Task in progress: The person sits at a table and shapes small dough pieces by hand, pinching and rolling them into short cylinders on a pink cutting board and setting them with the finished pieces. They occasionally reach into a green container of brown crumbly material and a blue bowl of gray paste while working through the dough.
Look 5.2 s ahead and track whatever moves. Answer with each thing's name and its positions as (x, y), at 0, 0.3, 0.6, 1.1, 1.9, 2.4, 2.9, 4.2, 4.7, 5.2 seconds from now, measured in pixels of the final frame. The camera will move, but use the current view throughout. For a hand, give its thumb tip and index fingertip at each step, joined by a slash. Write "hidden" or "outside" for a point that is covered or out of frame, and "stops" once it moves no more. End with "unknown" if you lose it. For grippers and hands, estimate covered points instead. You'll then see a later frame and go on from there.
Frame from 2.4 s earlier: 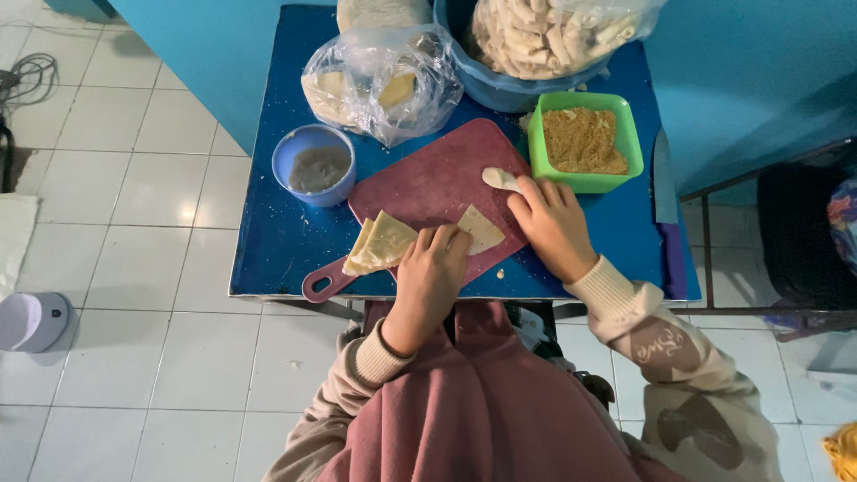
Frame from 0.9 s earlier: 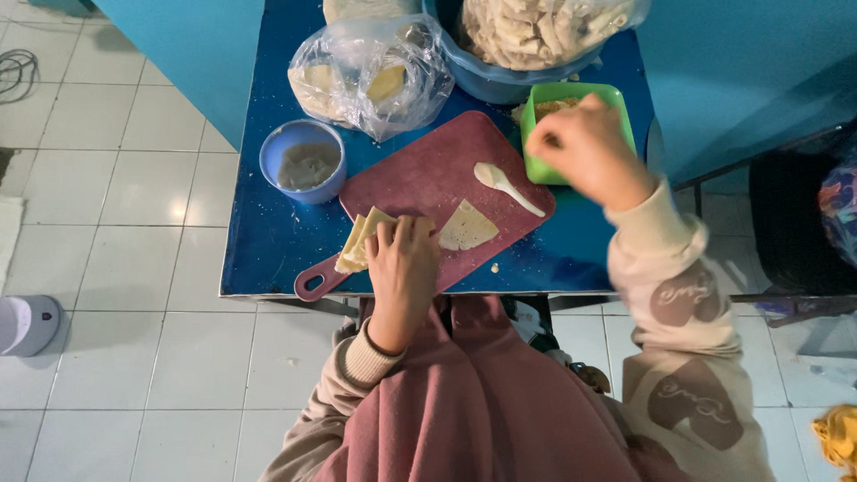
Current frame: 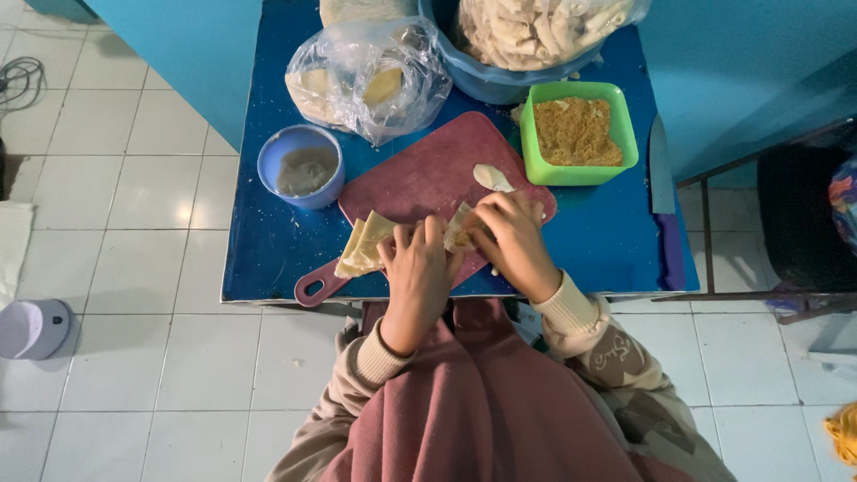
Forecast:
pale dough wrapper: (461, 230) (466, 231) (467, 228) (469, 223) (465, 221) (465, 213) (465, 213) (442, 165) (436, 129) (436, 129)
stack of triangular dough wrappers: (366, 244) (366, 244) (366, 244) (366, 244) (366, 244) (366, 244) (366, 244) (394, 237) stops
left hand: (458, 247)/(440, 231) (457, 242)/(443, 223) (454, 233)/(446, 221) (465, 237)/(463, 230) (460, 239)/(457, 234) (461, 218)/(455, 217) (456, 228)/(463, 219) (405, 238)/(392, 216) (403, 235)/(394, 228) (393, 232)/(390, 228)
right hand: (472, 231)/(473, 223) (490, 229)/(492, 221) (484, 230)/(490, 223) (479, 227)/(483, 216) (472, 250)/(469, 226) (471, 221)/(472, 215) (478, 233)/(473, 218) (446, 168)/(449, 143) (439, 245)/(421, 225) (432, 238)/(417, 226)

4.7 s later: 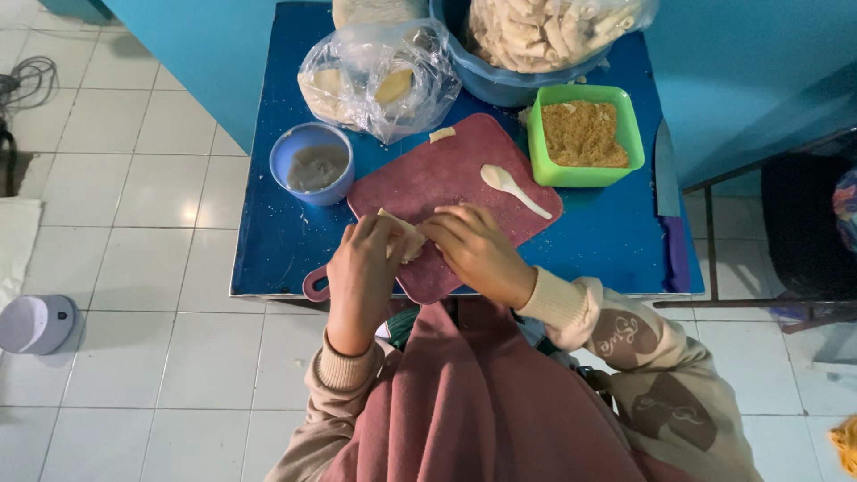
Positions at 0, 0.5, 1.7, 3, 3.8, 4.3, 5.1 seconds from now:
white plastic spoon: (513, 189) (513, 189) (513, 189) (492, 200) (495, 182) stops
pale dough wrapper: (402, 233) (403, 229) (338, 188) (473, 225) stops
stack of triangular dough wrappers: (399, 242) (401, 241) (382, 238) (373, 241) stops
left hand: (406, 237)/(398, 230) (396, 234)/(394, 230) (342, 186)/(338, 179) (468, 256)/(478, 236) (473, 257)/(481, 237) (454, 239)/(462, 226) (450, 233)/(441, 233)
right hand: (442, 248)/(425, 228) (435, 241)/(420, 229) (435, 253)/(415, 234) (494, 219)/(478, 205) (501, 206)/(498, 197) (543, 146)/(547, 142) (531, 158)/(534, 165)

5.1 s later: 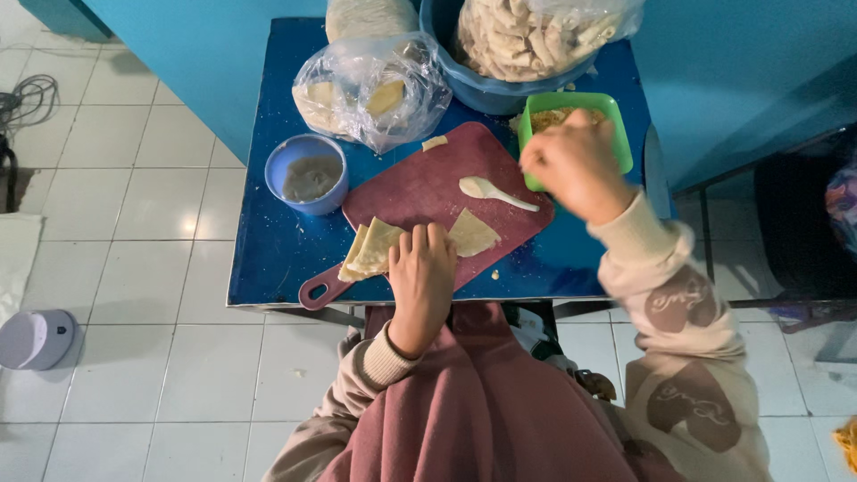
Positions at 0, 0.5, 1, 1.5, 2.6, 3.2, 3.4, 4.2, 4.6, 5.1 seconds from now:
pale dough wrapper: (471, 234) (463, 238) (462, 236) (465, 234) (462, 231) (463, 223) (463, 223) (464, 222) (454, 203) (441, 181)
stack of triangular dough wrappers: (371, 249) (371, 249) (371, 249) (371, 249) (371, 249) (371, 249) (371, 249) (371, 249) (371, 249) (399, 246)
left hand: (448, 241)/(439, 241) (447, 248)/(435, 246) (451, 245)/(441, 243) (459, 242)/(450, 234) (461, 258)/(456, 246) (461, 230)/(452, 230) (458, 225)/(453, 222) (456, 229)/(457, 221) (449, 211)/(444, 200) (410, 250)/(402, 233)
right hand: (527, 165)/(531, 172) (467, 248)/(468, 233) (468, 239)/(472, 227) (483, 242)/(490, 233) (473, 259)/(467, 243) (472, 233)/(474, 227) (471, 233)/(472, 220) (474, 231)/(473, 218) (477, 241)/(467, 212) (442, 188)/(450, 170)

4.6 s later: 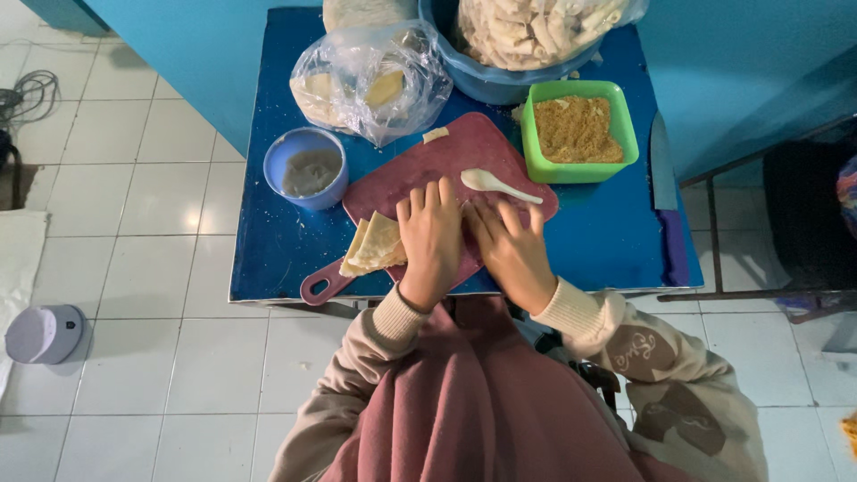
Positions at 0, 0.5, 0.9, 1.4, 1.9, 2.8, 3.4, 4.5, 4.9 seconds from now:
pale dough wrapper: (456, 193) (443, 172) (455, 152) stops
pale dough wrapper: hidden hidden (405, 232) (389, 215) (390, 223) (330, 179) (470, 223) (473, 228) (476, 234)
stack of triangular dough wrappers: (374, 244) (403, 238) (405, 244) (398, 244) (404, 245) (386, 240) (382, 249) stops
left hand: (452, 203)/(447, 191) (414, 243)/(405, 225) (397, 226)/(394, 223) (387, 209)/(384, 202) (397, 219)/(390, 213) (348, 178)/(339, 180) (467, 238)/(464, 234) (465, 258)/(471, 239) (466, 261)/(473, 243)
right hand: (480, 233)/(470, 204) (445, 180)/(452, 161) (438, 251)/(415, 227) (433, 250)/(418, 230) (411, 227)/(411, 228) (434, 245)/(413, 230) (498, 196)/(484, 181) (507, 205)/(495, 194) (517, 209)/(510, 201)

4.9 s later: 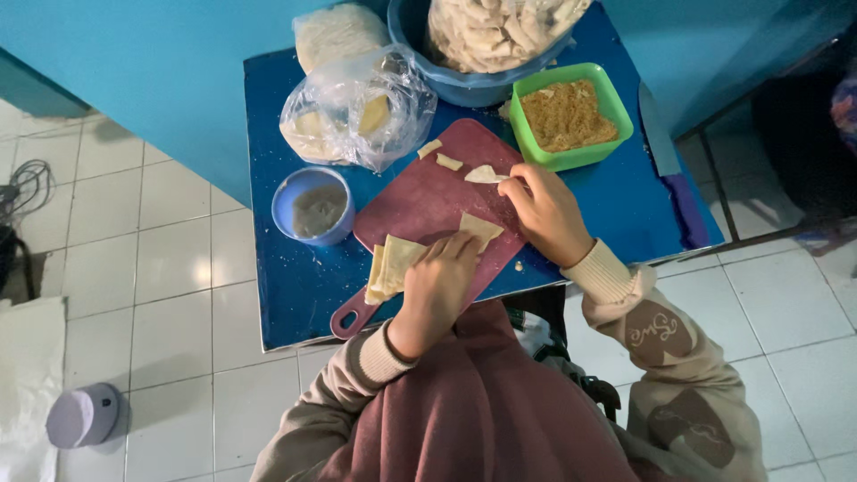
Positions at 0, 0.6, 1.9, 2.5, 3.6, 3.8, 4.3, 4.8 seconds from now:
white plastic spoon: (501, 177) (530, 173) (524, 190) stops
pale dough wrapper: (479, 232) (509, 233) (518, 237) (512, 238) (503, 233) (504, 234) (495, 237) (494, 236)
green container of brown filling: (569, 118) (569, 118) (569, 118) (594, 135) (603, 151) stops
left hand: (475, 259)/(478, 241) (493, 263)/(504, 238) (500, 267)/(510, 249) (519, 301)/(507, 246) (503, 285)/(498, 242) (499, 277)/(493, 240) (479, 246)/(467, 233) (480, 246)/(469, 232)
right hand: (515, 199)/(506, 192) (543, 192)/(538, 186) (596, 149)/(609, 147) (597, 161)/(605, 162) (592, 158)/(594, 165) (589, 151)/(594, 158) (500, 226)/(500, 220) (498, 240)/(496, 229)

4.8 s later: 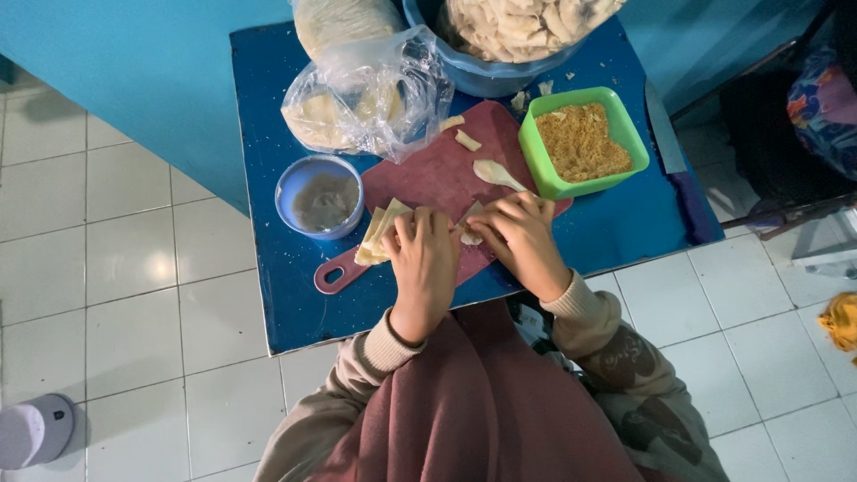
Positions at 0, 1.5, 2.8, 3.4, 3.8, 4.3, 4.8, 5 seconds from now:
pale dough wrapper: (471, 225) (477, 222) (474, 216) (477, 216) (477, 213) (478, 209) stops
left hand: (457, 235)/(446, 221) (468, 231)/(466, 227) (463, 236)/(461, 228) (471, 221)/(464, 221) (472, 212)/(463, 197) (466, 222)/(470, 207) (466, 223)/(470, 202) (464, 222)/(468, 190)
right hand: (475, 229)/(473, 218) (488, 226)/(495, 217) (477, 239)/(479, 223) (486, 225)/(482, 217) (485, 221)/(483, 208) (484, 227)/(482, 211) (488, 215)/(482, 200) (490, 230)/(481, 200)

